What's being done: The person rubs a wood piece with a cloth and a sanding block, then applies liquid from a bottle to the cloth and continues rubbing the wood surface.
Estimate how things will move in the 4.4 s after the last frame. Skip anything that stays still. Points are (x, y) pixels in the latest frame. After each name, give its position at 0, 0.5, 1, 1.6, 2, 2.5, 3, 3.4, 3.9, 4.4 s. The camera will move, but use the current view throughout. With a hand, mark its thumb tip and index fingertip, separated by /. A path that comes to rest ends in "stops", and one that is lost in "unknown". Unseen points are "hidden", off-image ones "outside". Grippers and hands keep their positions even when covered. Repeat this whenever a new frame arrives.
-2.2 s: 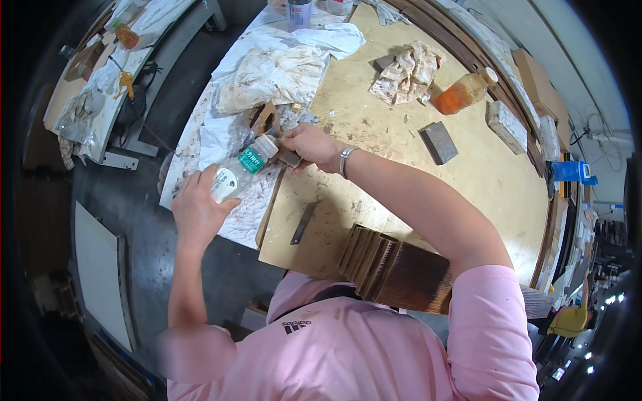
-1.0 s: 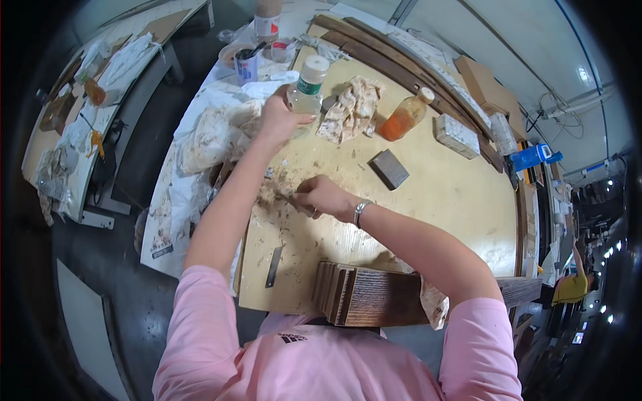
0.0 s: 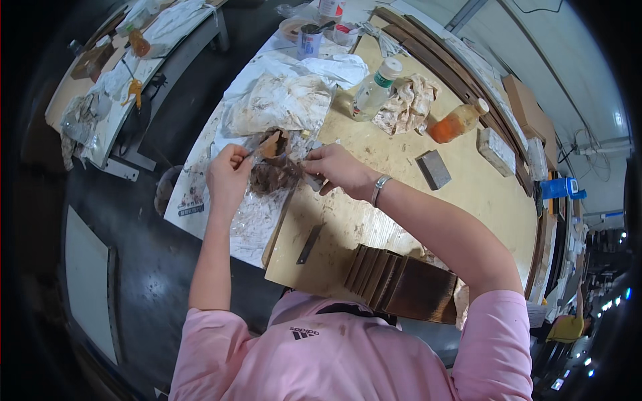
small gray sanding block with brown stains: (311, 177) (308, 171) (286, 152) (287, 151) (299, 163) (510, 208) (507, 273) (424, 253) (500, 287) (536, 296)
stained white cloth: (461, 299) (461, 299) (461, 299) (461, 299) (461, 299) (461, 299) (468, 240) (337, 223) (373, 249) (495, 295)
left hand: (249, 160)/(245, 155) (248, 149)/(245, 144) (251, 164)/(254, 164) (261, 160)/(263, 162) (255, 158)/(257, 159) (297, 175)/(299, 157) (481, 212)/(477, 199) (309, 162)/(329, 124) (360, 209)/(382, 152) (506, 288)/(516, 267)
right hand: (305, 168)/(304, 176) (307, 162)/(303, 167) (288, 139)/(279, 149) (289, 138)/(283, 150) (299, 145)/(295, 158) (516, 201)/(502, 203) (506, 279)/(505, 275) (422, 263)/(434, 261) (498, 291)/(501, 292) (535, 298)/(535, 299)

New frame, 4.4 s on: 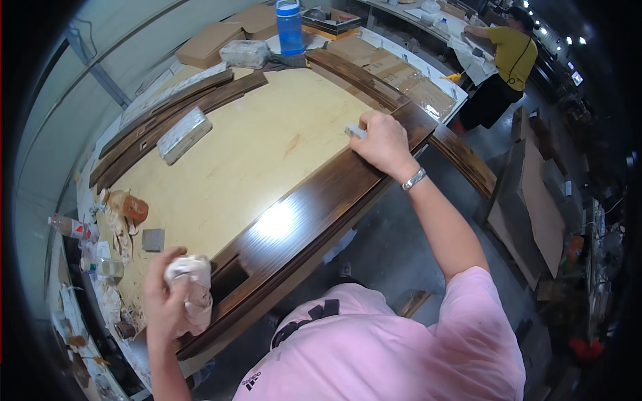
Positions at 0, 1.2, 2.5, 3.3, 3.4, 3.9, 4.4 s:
small gray sanding block with brown stains: (356, 131) (409, 96) (416, 94) (422, 92) (403, 97) (374, 116) (368, 116)
stained white cloth: (191, 291) (277, 209) (264, 174) (237, 193) (248, 181) (342, 170) (339, 159)
left hand: (180, 279)/(168, 252) (308, 210)/(295, 171) (259, 111)/(268, 128) (197, 148)/(222, 160) (210, 137)/(231, 146) (354, 184)/(335, 159) (342, 152)/(325, 154)
right hand: (355, 137)/(363, 134) (406, 98)/(409, 103) (414, 91)/(414, 98) (420, 92)/(420, 94) (403, 96)/(401, 98) (374, 119)/(373, 125) (369, 115)/(367, 124)

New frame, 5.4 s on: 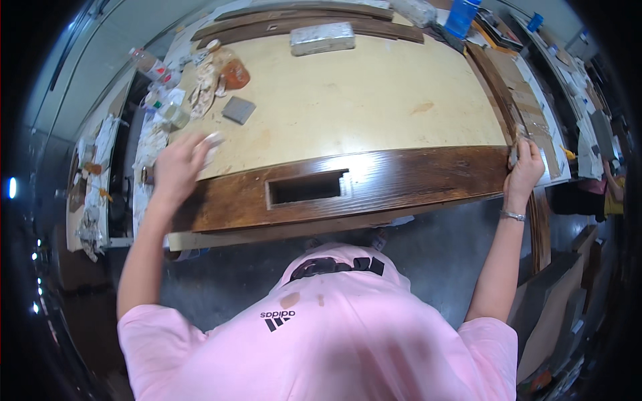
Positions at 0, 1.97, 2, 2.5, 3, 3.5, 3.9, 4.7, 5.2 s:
small gray sanding block with brown stains: (517, 143) (358, 159) (360, 159) (377, 163) (372, 164) (231, 184) (168, 206) (177, 209) hidden
stained white cloth: (209, 148) (233, 158) (249, 152) (236, 179) (168, 159) (226, 155) (226, 155) (241, 148) (148, 105)
left hand: (210, 143)/(209, 139) (276, 174)/(266, 162) (295, 178)/(284, 163) (223, 178)/(220, 169) (151, 146)/(148, 140) (240, 220)/(216, 193) (172, 215)/(164, 210) (183, 261)/(182, 257) (155, 142)/(159, 128)
right hand: (520, 137)/(515, 136) (361, 160)/(359, 160) (359, 159)/(359, 159) (374, 158)/(372, 159) (370, 157)/(367, 158) (232, 192)/(226, 161) (218, 193)/(214, 189) (238, 128)/(242, 125) (168, 37)/(170, 43)

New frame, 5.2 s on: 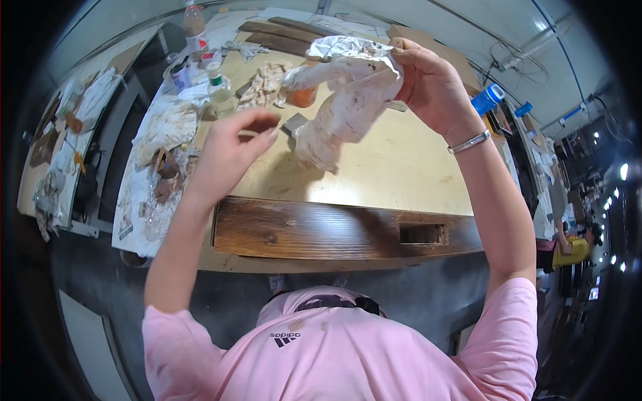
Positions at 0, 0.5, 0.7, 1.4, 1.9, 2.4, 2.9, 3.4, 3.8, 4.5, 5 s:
stained white cloth: (346, 98) (376, 138) (309, 149) (210, 183) (233, 187) (204, 194) (244, 193) (253, 212) (262, 199) (304, 210) (327, 184)
left hand: (274, 135)/(275, 119) (328, 103)/(351, 99) (263, 87)/(290, 82) (251, 222)/(265, 215) (269, 212)/(286, 205) (238, 204)/(254, 192) (289, 237)/(304, 236) (336, 214)/(348, 197) (220, 201)/(220, 188) (299, 186)/(290, 178) (269, 155)/(268, 163)
right hand: (394, 49)/(395, 58) (448, 130)/(440, 135) (396, 232)/(401, 193) (361, 254)/(373, 205) (361, 253)/(374, 204) (362, 257)/(372, 203) (362, 252)/(374, 203) (361, 251)/(373, 202) (363, 251)/(375, 200) (346, 185)/(354, 180) (394, 160)/(394, 152)

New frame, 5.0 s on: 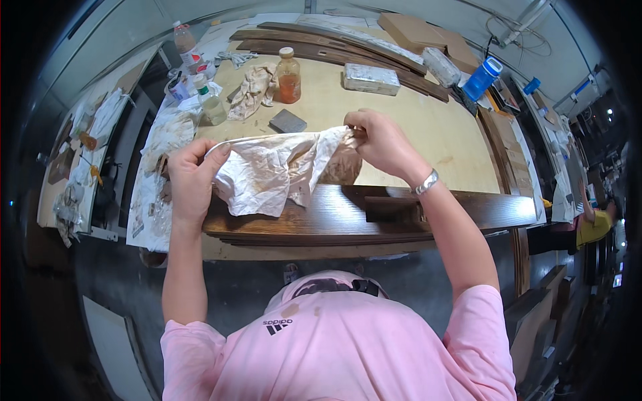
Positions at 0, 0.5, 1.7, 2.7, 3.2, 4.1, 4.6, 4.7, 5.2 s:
stained white cloth: (281, 168) (268, 166) (217, 177) (203, 187) (212, 162) (260, 173) (272, 185) (270, 179) (236, 170)
plastic bottle of orange liquid: (288, 77) (288, 77) (288, 77) (288, 77) (288, 77) (288, 77) (290, 78) (287, 68) (262, 106)
left hand: (226, 148)/(227, 155) (232, 132)/(238, 136) (221, 193)/(227, 180) (220, 205)/(231, 198) (217, 177)/(219, 169) (255, 166)/(262, 157) (278, 182)/(280, 172) (273, 177)/(277, 166) (235, 150)/(231, 130)
right hand: (360, 139)/(356, 131) (308, 154)/(306, 141) (334, 232)/(335, 185) (339, 230)/(338, 183) (332, 230)/(335, 184) (301, 99)/(313, 78) (283, 87)/(296, 73) (280, 77)/(288, 60) (295, 129)/(281, 94)

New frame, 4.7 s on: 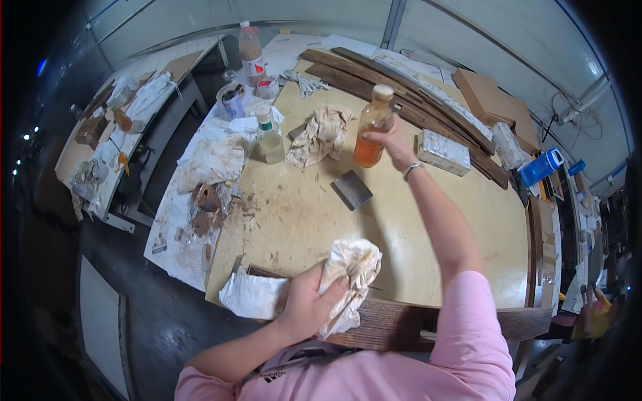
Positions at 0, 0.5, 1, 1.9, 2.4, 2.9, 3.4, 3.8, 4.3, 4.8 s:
stained white cloth: (339, 281) (301, 258) (309, 263) (317, 274) (311, 273) (306, 314) (254, 290) (320, 323) (378, 335) (235, 301)
plastic bottle of orange liquid: (374, 128) (363, 219) (372, 218) (391, 145) (384, 147) stops
left hand: (344, 281)/(349, 266) (305, 236)/(303, 205) (299, 232)/(314, 212) (313, 245)/(324, 226) (309, 247)/(316, 225) (355, 329)/(374, 308) (264, 271)/(257, 262) (358, 299)/(363, 289) (403, 323)/(418, 314) (237, 249)/(236, 244)
right hand: (363, 135)/(373, 114) (386, 246)/(381, 194) (402, 222)/(392, 195) (380, 160)/(393, 139) (413, 252)/(418, 201) (428, 343)/(443, 301) (427, 342)/(442, 302) (426, 339)/(439, 300) (425, 344)/(438, 302) (430, 339)/(443, 305)

